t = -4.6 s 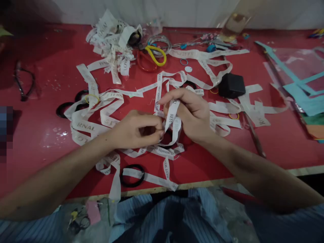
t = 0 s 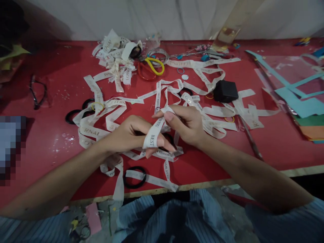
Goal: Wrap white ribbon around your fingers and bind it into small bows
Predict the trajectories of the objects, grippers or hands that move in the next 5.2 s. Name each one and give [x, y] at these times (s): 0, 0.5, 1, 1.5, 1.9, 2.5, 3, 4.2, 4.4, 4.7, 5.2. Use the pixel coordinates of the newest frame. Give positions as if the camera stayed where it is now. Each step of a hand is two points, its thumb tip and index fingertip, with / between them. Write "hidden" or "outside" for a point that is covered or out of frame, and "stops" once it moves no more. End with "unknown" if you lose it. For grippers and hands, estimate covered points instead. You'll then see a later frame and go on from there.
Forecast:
white printed ribbon strip: [154, 132] [148, 119] [153, 132] [149, 128] [157, 131] [147, 115] [156, 125] [151, 119] [148, 116] [156, 126] [161, 128]
left hand: [166, 145]/[172, 152] [158, 115]/[155, 133] unknown
right hand: [164, 114]/[156, 123] [154, 121]/[159, 133] [163, 95]/[167, 111] [158, 128]/[146, 117] [159, 120]/[149, 119] [153, 126]/[149, 126] [153, 131]/[158, 140] [148, 133]/[149, 128] [151, 129]/[150, 125] [154, 126]/[151, 119] [168, 114]/[168, 113]

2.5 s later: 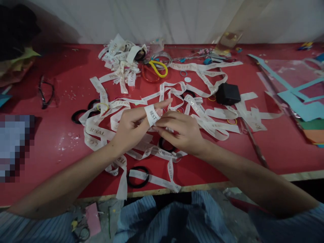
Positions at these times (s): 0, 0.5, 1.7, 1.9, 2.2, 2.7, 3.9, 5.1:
white printed ribbon strip: [152, 115] [160, 126] [155, 120] [153, 116] [160, 126] [166, 128] [151, 122] [159, 130]
left hand: [162, 112]/[169, 112] [166, 127]/[179, 114] [158, 118]/[171, 114] [160, 116]/[171, 111] [165, 129]/[157, 135] [169, 143]/[166, 146] [167, 124]/[176, 110] [170, 154]/[175, 154]
right hand: [157, 126]/[153, 127] [157, 132]/[162, 140] [152, 134]/[153, 128] [155, 129]/[154, 126] [158, 126]/[156, 119] [172, 115]/[172, 114] [155, 127]/[157, 131] [173, 112]/[159, 103]

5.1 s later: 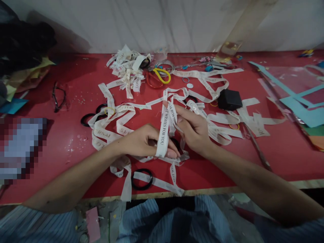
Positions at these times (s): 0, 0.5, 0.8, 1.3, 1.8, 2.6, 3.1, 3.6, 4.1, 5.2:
white printed ribbon strip: [164, 134] [153, 133] [152, 135] [154, 122] [157, 122] [165, 132] [164, 134] [167, 131] [163, 122] [146, 119]
left hand: [174, 157]/[178, 157] [168, 151]/[176, 154] [167, 149]/[177, 153] [170, 124]/[178, 121] [171, 126]/[172, 111] [178, 139]/[181, 120] [175, 140]/[185, 123] [173, 136]/[185, 116] [162, 126]/[174, 107] [156, 114]/[168, 109]
right hand: [176, 116]/[164, 108] [183, 101]/[180, 113] [174, 117]/[169, 105] [162, 126]/[159, 128] [161, 127]/[161, 131] [158, 135]/[167, 134] [160, 136]/[166, 130] [164, 138]/[166, 136] [157, 132]/[164, 114] [170, 115]/[160, 113]

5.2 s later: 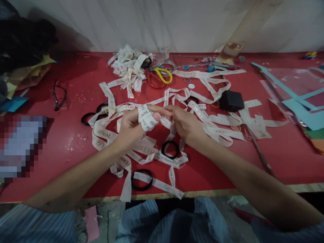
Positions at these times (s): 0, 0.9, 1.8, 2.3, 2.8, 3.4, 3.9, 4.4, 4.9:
white printed ribbon strip: [147, 119] [139, 112] [135, 111] [136, 114] [136, 118] [134, 118] [142, 124] [144, 126] [149, 129]
left hand: [157, 114]/[170, 110] [149, 106]/[152, 115] [146, 108]/[141, 118] [150, 112]/[147, 118] [147, 118]/[140, 121] [147, 120]/[142, 123] [155, 128]/[152, 130] [158, 128]/[152, 130] [158, 130]/[155, 134]
right hand: [171, 115]/[161, 113] [171, 120]/[162, 113] [166, 115]/[165, 112] [167, 116]/[163, 115] [164, 120]/[161, 118] [166, 121]/[161, 119] [164, 126]/[157, 125] [160, 128]/[157, 126] [156, 130]/[157, 126]

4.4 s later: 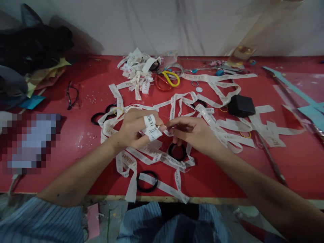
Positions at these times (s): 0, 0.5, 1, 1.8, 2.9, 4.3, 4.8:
white printed ribbon strip: [152, 128] [156, 131] [157, 131] [146, 122] [150, 111] [157, 114] [159, 124]
left hand: [167, 131]/[161, 133] [167, 133]/[163, 136] [167, 133]/[164, 136] [157, 122]/[155, 126] [162, 107]/[156, 119] [168, 109]/[173, 109] [166, 130]/[173, 125]
right hand: [168, 131]/[164, 129] [163, 132]/[165, 128] [165, 129]/[165, 127] [171, 125]/[164, 122] [168, 125]/[168, 125] [164, 139]/[168, 146] [166, 138]/[167, 137]

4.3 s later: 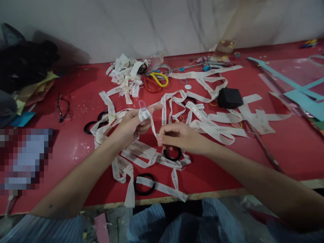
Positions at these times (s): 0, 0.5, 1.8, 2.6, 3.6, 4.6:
white printed ribbon strip: [146, 116] [150, 125] [151, 121] [147, 117] [144, 113] [152, 119]
left hand: [156, 110]/[162, 109] [157, 131]/[165, 125] [160, 126]/[154, 126] [158, 108]/[161, 115] [152, 102]/[158, 111] [162, 109]/[155, 127]
right hand: [156, 140]/[160, 146] [159, 138]/[159, 137] [162, 133]/[159, 129] [159, 134]/[154, 123] [162, 127]/[165, 123] [159, 132]/[155, 126]

